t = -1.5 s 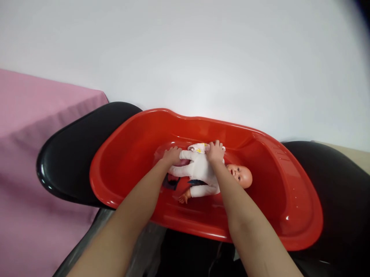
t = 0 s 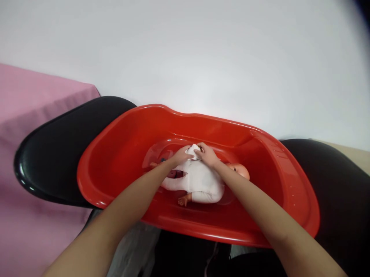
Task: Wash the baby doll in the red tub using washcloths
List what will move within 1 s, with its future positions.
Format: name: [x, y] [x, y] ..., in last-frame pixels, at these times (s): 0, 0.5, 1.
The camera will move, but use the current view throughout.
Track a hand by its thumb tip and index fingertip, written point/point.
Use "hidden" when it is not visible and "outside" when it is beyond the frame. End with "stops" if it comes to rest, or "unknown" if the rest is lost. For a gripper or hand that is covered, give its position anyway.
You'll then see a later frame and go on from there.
left hand: [194, 157]/[196, 149] [193, 149]/[194, 148] unknown
right hand: [195, 150]/[194, 148] [191, 158]/[192, 153] [194, 156]/[193, 151]

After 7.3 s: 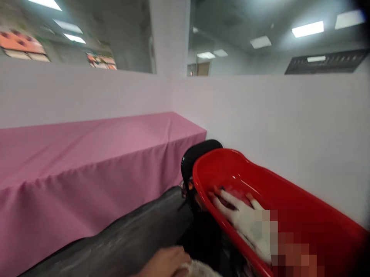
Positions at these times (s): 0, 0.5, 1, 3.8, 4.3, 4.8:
white washcloth: hidden [196, 246] [197, 246] [206, 247] [215, 269] [248, 270]

